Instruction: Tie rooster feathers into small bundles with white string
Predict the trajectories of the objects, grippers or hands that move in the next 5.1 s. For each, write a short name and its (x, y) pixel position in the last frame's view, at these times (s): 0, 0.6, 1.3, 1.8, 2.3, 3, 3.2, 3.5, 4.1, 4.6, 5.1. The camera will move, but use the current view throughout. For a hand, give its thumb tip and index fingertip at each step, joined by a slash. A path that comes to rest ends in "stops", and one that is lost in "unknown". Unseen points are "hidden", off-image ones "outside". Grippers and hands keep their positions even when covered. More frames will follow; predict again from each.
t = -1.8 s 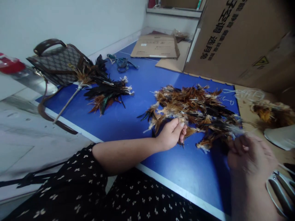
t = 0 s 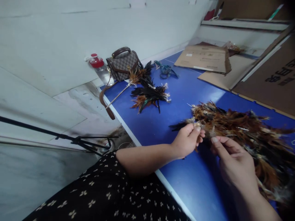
small bundle of brown and black rooster feathers: (197, 129) (199, 132) (178, 115) (170, 110) (170, 110) (174, 112) (174, 112) (183, 117) (191, 129) (202, 137) (205, 142)
small black feather: (180, 152) (180, 152) (180, 152) (180, 152) (180, 152) (180, 152) (178, 151) (204, 152) (190, 149) hidden hidden
left hand: (201, 125)/(200, 132) (202, 129)/(203, 135) (179, 108)/(181, 117) (170, 104)/(175, 113) (169, 104)/(174, 113) (173, 106)/(179, 116) (175, 107)/(180, 117) (184, 109)/(185, 120) (197, 123)/(194, 131) (206, 137)/(202, 143) (207, 141)/(201, 146)
right hand: (212, 140)/(211, 140) (206, 142)/(204, 142) (208, 157)/(206, 159) (190, 154)/(185, 144) (207, 146)/(211, 146) (182, 154)/(179, 146) (180, 154)/(177, 152) (206, 149)/(205, 144) (191, 156)/(186, 151) (208, 146)/(208, 141) (208, 144)/(207, 140)

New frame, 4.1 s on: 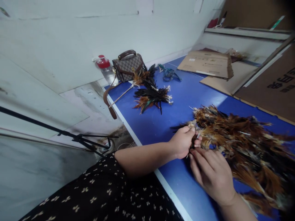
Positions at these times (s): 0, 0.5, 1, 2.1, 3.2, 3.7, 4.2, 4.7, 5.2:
small bundle of brown and black rooster feathers: (193, 131) (203, 139) (206, 144) (209, 152) (214, 161) (213, 156) (216, 155) (251, 185) (239, 166)
small brown feather tuft: hidden hidden hidden hidden (260, 127) outside outside (266, 197) (253, 185)
left hand: (199, 125)/(196, 132) (208, 139)/(203, 145) (209, 144)/(202, 148) (225, 154)/(206, 157) (226, 163)/(209, 170) (225, 158)/(209, 164) (229, 155)/(215, 161) (288, 180)/(255, 181) (256, 165)/(242, 169)
right hand: (192, 157)/(187, 152) (210, 148)/(210, 143) (209, 146)/(208, 142) (217, 150)/(209, 140) (253, 120)/(259, 121) outside outside/(287, 176) (271, 198)/(263, 189) (272, 192)/(260, 182)

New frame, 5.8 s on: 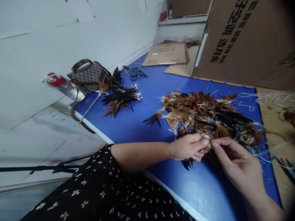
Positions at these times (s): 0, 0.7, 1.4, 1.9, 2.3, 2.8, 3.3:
small bundle of brown and black rooster feathers: (203, 145) (203, 153) (205, 145) (198, 149) (202, 142) (209, 149) (206, 148)
left hand: (223, 146)/(206, 147) (223, 160)/(208, 158) (219, 145)/(206, 150) (214, 140)/(207, 147) (213, 133)/(206, 139) (223, 152)/(208, 157) (218, 153)/(213, 154)
right hand: (212, 144)/(212, 144) (207, 147)/(207, 147) (220, 144)/(215, 134) (211, 148)/(206, 136) (212, 145)/(206, 137) (208, 150)/(204, 158) (205, 152)/(201, 162)

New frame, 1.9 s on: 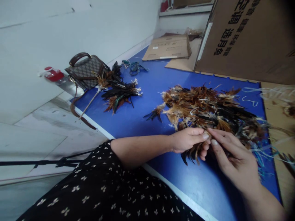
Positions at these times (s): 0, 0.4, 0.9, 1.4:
small bundle of brown and black rooster feathers: (200, 144) (203, 137) (210, 143) (208, 143)
left hand: (216, 135)/(208, 142) (215, 128)/(208, 134) (226, 146)/(210, 152) (220, 147)/(214, 149)
right hand: (213, 142)/(208, 131) (214, 140)/(208, 132) (209, 145)/(205, 153) (206, 147)/(202, 157)

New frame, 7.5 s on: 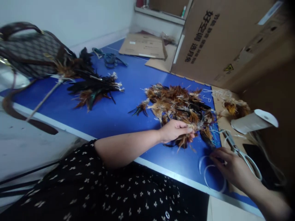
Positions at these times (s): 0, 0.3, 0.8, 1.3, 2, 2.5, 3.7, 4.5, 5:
small bundle of brown and black rooster feathers: (187, 135) (184, 127) (180, 126) (179, 124) (182, 127) (184, 138) (183, 126) (180, 130) (183, 126)
short piece of white string: (210, 167) (208, 132) (189, 118) (194, 115) (190, 122) (191, 134) (188, 123) (185, 125) (187, 124)
left hand: (198, 130)/(193, 134) (194, 120)/(191, 124) (190, 119)/(185, 127) (187, 116)/(184, 120) (194, 122)/(184, 128) (187, 141)/(181, 142) (186, 122)/(184, 127) (178, 126)/(180, 129) (184, 123)/(184, 126)
right hand: (210, 156)/(210, 158) (215, 127)/(214, 127) (188, 123)/(185, 116) (200, 121)/(198, 120) (188, 126)/(187, 125) unknown

